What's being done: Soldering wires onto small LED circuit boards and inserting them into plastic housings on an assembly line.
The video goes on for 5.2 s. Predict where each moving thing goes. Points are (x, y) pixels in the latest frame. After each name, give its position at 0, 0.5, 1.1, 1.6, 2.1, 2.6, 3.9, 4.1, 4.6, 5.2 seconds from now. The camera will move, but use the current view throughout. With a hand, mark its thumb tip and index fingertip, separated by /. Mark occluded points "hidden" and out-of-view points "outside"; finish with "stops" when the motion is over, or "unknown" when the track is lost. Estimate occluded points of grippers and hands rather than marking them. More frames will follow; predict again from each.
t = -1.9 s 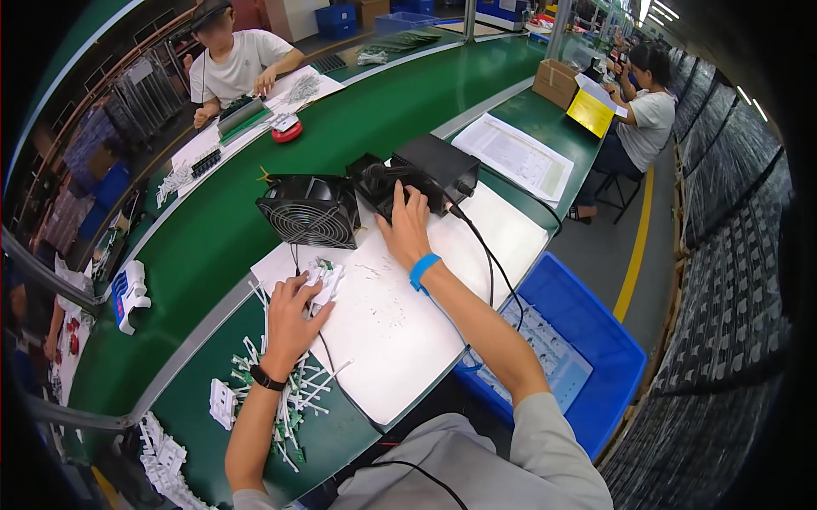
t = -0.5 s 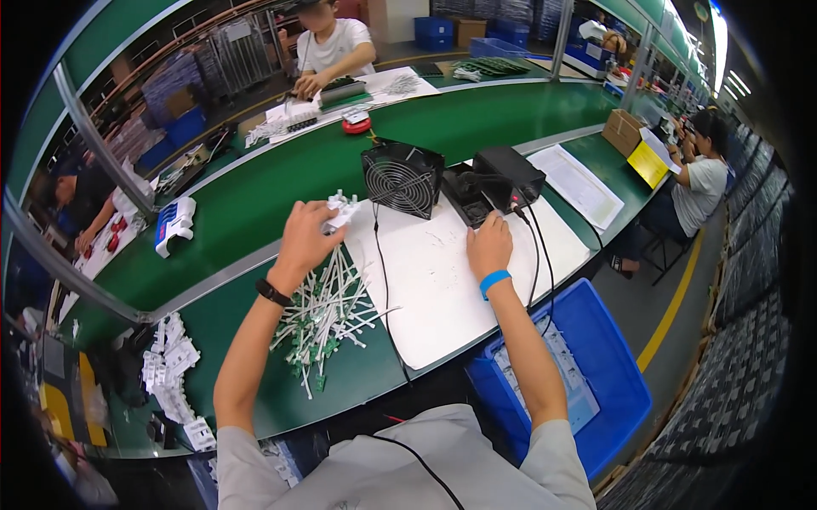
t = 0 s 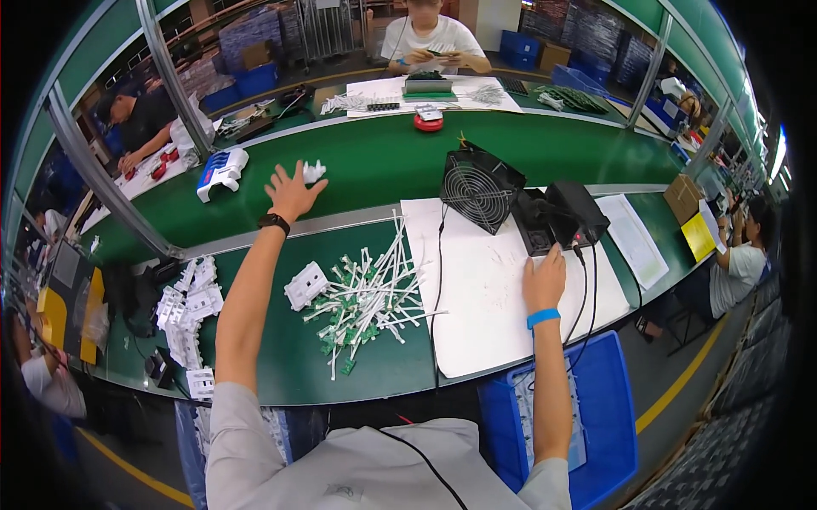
white plastic housing: (305, 286) (305, 286) (311, 282) (300, 252) (324, 213) (356, 239) (351, 232) (358, 218) (376, 231) (383, 235)
small green circuit board with white wire: hidden hidden hidden (350, 264) (361, 223) (346, 275) (417, 151) (403, 176) (393, 214) (404, 234)
left hand: (325, 183)/(301, 164) (320, 256)/(304, 232) (314, 304)/(304, 266) (309, 274)/(287, 242) (312, 203)/(338, 210) (348, 237)/(361, 235) (346, 231)/(357, 223) (342, 208)/(365, 204) (367, 220)/(386, 225) (397, 238)/(391, 229)
right hand: (530, 260)/(558, 244) (531, 266)/(560, 247) (474, 287)/(489, 272) (347, 263)/(355, 255) (363, 219)/(364, 216) (350, 278)/(348, 270) (412, 159)/(405, 142) (408, 178)/(404, 162) (397, 216)/(397, 211) (406, 233)/(407, 235)

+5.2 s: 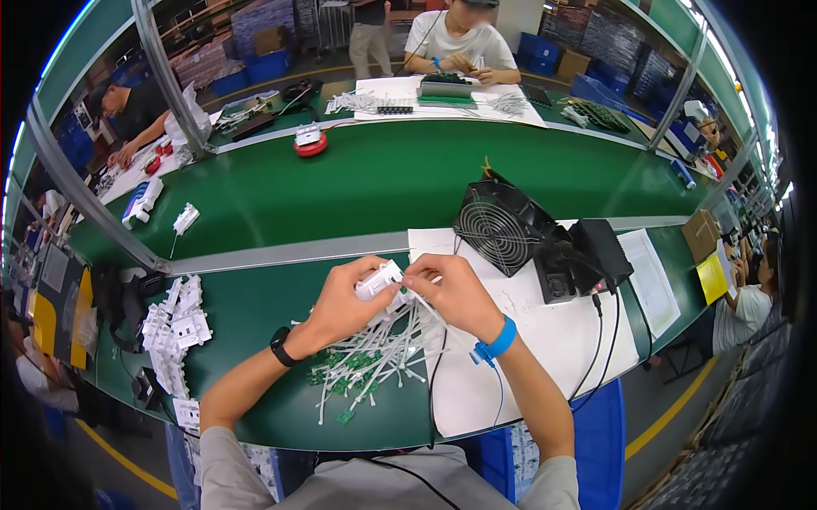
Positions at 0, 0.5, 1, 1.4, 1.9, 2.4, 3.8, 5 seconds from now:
white plastic housing: (379, 280) (448, 259) (478, 296) (497, 311) (492, 302) (476, 298) stops
small green circuit board with white wire: (403, 279) (468, 266) (492, 291) (510, 311) (503, 298) (490, 298) (486, 298) (489, 291)
black soldering iron: (586, 260) (586, 260) (586, 260) (594, 266) (582, 319) (556, 314) (550, 327) (561, 324)
left hand: (395, 285)/(389, 271) (461, 260)/(454, 249) (490, 295)/(488, 283) (505, 313)/(499, 296) (483, 320)/(488, 286) (463, 315)/(486, 292) (458, 312)/(485, 293) (468, 319)/(478, 291)
right hand: (406, 279)/(408, 279) (476, 295)/(476, 287) (559, 281)/(563, 288) (578, 255)/(581, 255) (577, 310)/(581, 317) (546, 307)/(550, 309) (536, 319)/(545, 323) (552, 316)/(558, 320)

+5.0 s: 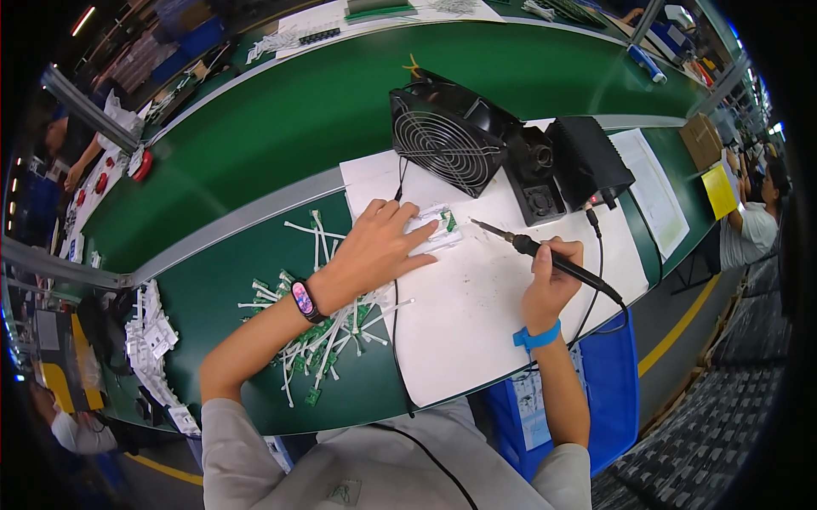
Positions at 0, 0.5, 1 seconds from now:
black soldering iron: (546, 255) (523, 260) (504, 257)
right hand: (534, 244)/(543, 249) (507, 251)/(523, 253) (487, 248)/(504, 252)

